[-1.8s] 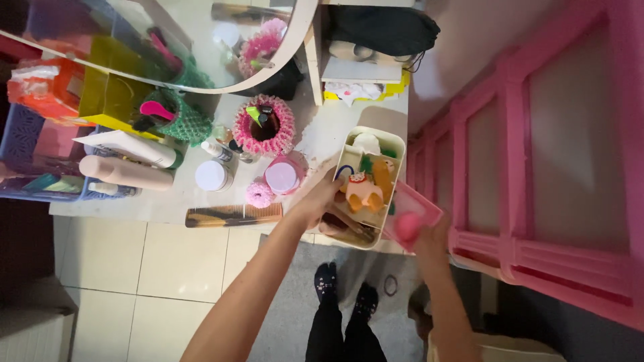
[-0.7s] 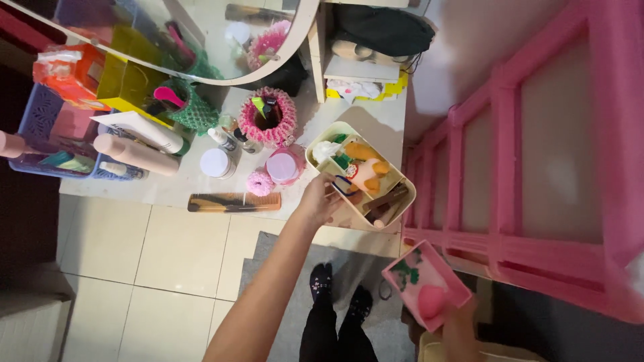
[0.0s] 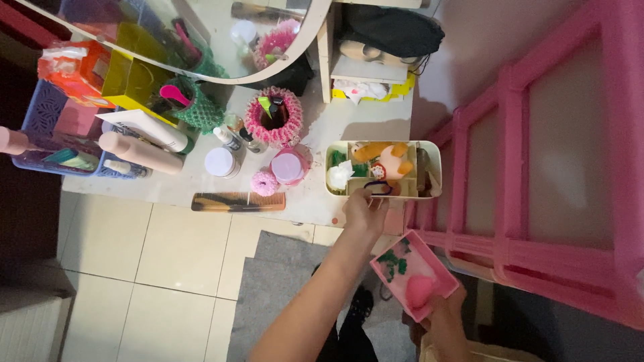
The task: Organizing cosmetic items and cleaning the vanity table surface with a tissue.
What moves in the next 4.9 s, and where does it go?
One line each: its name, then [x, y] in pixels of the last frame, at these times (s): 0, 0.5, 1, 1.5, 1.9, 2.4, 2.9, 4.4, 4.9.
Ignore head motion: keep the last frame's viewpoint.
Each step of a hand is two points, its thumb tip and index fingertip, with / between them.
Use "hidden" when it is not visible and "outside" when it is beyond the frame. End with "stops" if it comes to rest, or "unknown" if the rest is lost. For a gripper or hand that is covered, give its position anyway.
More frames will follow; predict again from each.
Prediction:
cream cosmetic organizer: [383, 170] [399, 174] [391, 172] [392, 170] [381, 172] [376, 168] [374, 168] [372, 170] [371, 193]
small pink drawer: [415, 276] [397, 249] [381, 237] [380, 237] [385, 234] [386, 231] [386, 228] [409, 239] [459, 276]
left hand: [367, 191]/[368, 189] [396, 184]/[371, 137] [388, 151]/[374, 147] [387, 142]/[376, 141] [378, 148]/[357, 164] [372, 140]/[360, 156] [370, 136]/[358, 153] [359, 147]/[351, 161] [344, 185]/[355, 196]
right hand: [431, 292]/[443, 275] [406, 274]/[425, 261] [384, 260]/[408, 252] [386, 256]/[403, 249] [399, 250]/[410, 242] [403, 243]/[413, 235] [407, 235]/[421, 227] [430, 251]/[440, 246] [481, 295]/[482, 283]

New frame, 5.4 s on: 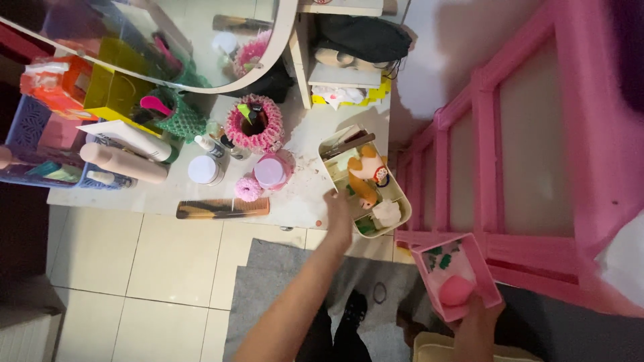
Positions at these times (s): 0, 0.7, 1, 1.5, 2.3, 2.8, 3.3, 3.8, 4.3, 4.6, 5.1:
cream cosmetic organizer: [365, 182] [384, 197] [362, 204] [344, 193] [340, 186] [346, 174] [352, 179] [352, 180] [352, 178] [352, 179] [349, 169]
small pink drawer: [456, 278] [463, 291] [448, 290] [406, 279] [349, 242] [354, 215] [361, 209] [358, 208] [358, 207] [362, 206] [363, 213]
left hand: [341, 188]/[334, 188] [365, 209]/[323, 191] [356, 226]/[322, 218] [341, 217]/[312, 216] [339, 152]/[336, 132] [356, 151]/[352, 163] [362, 153]/[356, 165] [354, 159]/[352, 168] [351, 157]/[350, 166] [353, 160]/[352, 165] [347, 150]/[353, 152]
right hand: [474, 293]/[490, 282] [468, 301]/[483, 290] [449, 300]/[459, 286] [426, 290]/[435, 281] [362, 251]/[375, 245] [360, 214]/[375, 208] [367, 206]/[380, 196] [366, 205]/[377, 199] [366, 208]/[378, 204] [369, 202]/[377, 199] [375, 224]/[387, 215]

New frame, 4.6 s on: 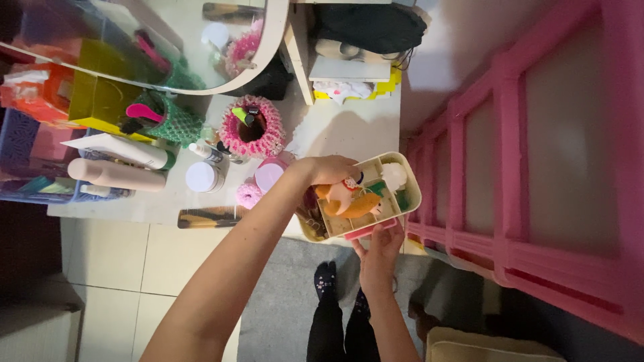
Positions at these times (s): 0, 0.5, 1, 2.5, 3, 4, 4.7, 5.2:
cream cosmetic organizer: [358, 197] [354, 186] [359, 199] [355, 188] [363, 194] [365, 191] [372, 209] [365, 217]
small pink drawer: [370, 229] [372, 236] [381, 239] [371, 238] [374, 228] [372, 228] [374, 245] [366, 254]
left hand: [358, 177]/[358, 179] [351, 164]/[358, 164] [394, 289]/[391, 261] [344, 169]/[331, 158] [350, 176]/[354, 175] [349, 195]/[359, 180] [338, 241]/[318, 218] [335, 254]/[352, 250]
right hand: [379, 226]/[388, 219] [386, 250]/[400, 236] [399, 268]/[400, 253] [374, 239]/[394, 234] [377, 219]/[395, 208] [380, 226]/[386, 214] [393, 249]/[395, 246] [434, 226]/[421, 221]

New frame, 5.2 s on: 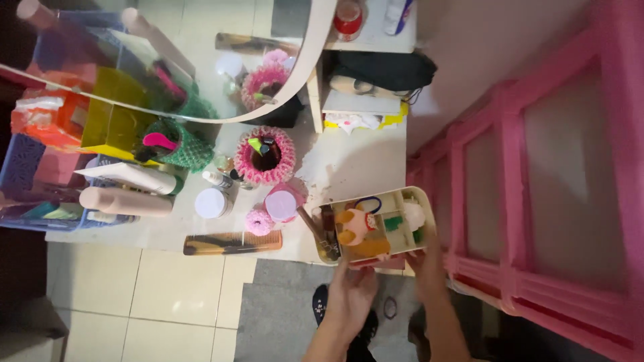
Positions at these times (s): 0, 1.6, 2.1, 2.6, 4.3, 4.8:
cream cosmetic organizer: [372, 225] [368, 228] [368, 228] [374, 218] [383, 212] [390, 223]
white tissue: hidden outside [528, 201] [388, 164] [334, 144] [360, 160]
left hand: [345, 262]/[360, 259] [604, 350]/[594, 331] unknown
right hand: [434, 234]/[422, 229] outside [507, 167]/[500, 161] [396, 160]/[385, 152] [365, 148]/[336, 146] [374, 158]/[357, 164]

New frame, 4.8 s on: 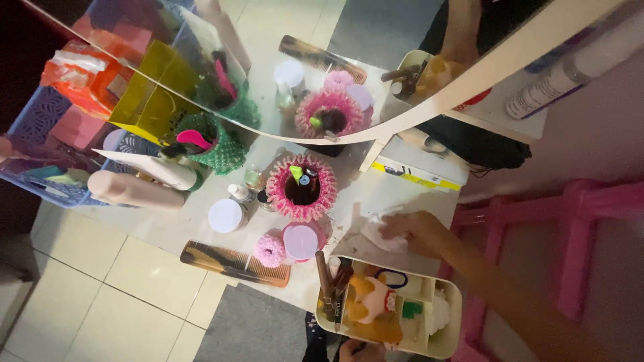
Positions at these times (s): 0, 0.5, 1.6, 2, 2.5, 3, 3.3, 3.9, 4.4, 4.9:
cream cosmetic organizer: [392, 316] [388, 313] [386, 320] [386, 320] [389, 321] [386, 322] [392, 323] [401, 322] [397, 316] [403, 295]
white tissue: [384, 231] [367, 225] [380, 216] [401, 251] [374, 207] [411, 261] [424, 227] [358, 225] [425, 243] [448, 240]
right hand: [400, 236]/[380, 234] [382, 233]/[363, 231] [402, 228]/[375, 218] [413, 251]/[405, 260] [395, 215]/[360, 206] [432, 271]/[408, 265] [439, 243]/[421, 232] [375, 234]/[362, 236] [446, 260]/[429, 253] [452, 262]/[446, 250]

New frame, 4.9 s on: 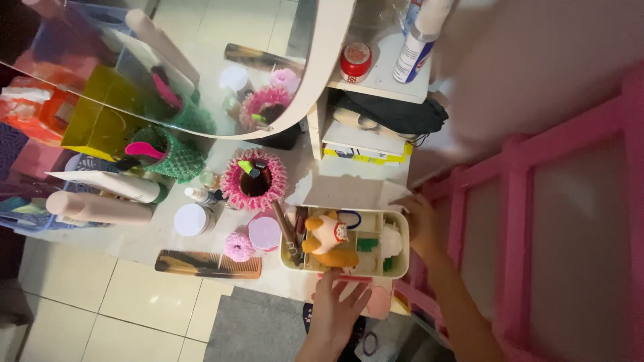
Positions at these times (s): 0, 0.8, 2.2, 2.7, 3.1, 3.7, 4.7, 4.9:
cream cosmetic organizer: [344, 241] [349, 224] [339, 194] stops
small pink drawer: [337, 278] [346, 257] [327, 230] stops
white tissue: [394, 194] [390, 273] [301, 282] [305, 250] [288, 278] [305, 306] [300, 331] [342, 278]
left hand: [331, 272]/[339, 270] [336, 243]/[342, 240] [277, 353]/[266, 324] [279, 361]/[268, 323] [279, 344]/[266, 307] [276, 338]/[258, 307] [282, 343]/[259, 308] [308, 341]/[283, 302]
right hand: [402, 214]/[394, 204] [402, 290]/[400, 267] [324, 315]/[309, 287] [321, 271]/[301, 248] [295, 286]/[291, 275] [331, 317]/[311, 302] [313, 340]/[294, 327] [342, 296]/[330, 273]

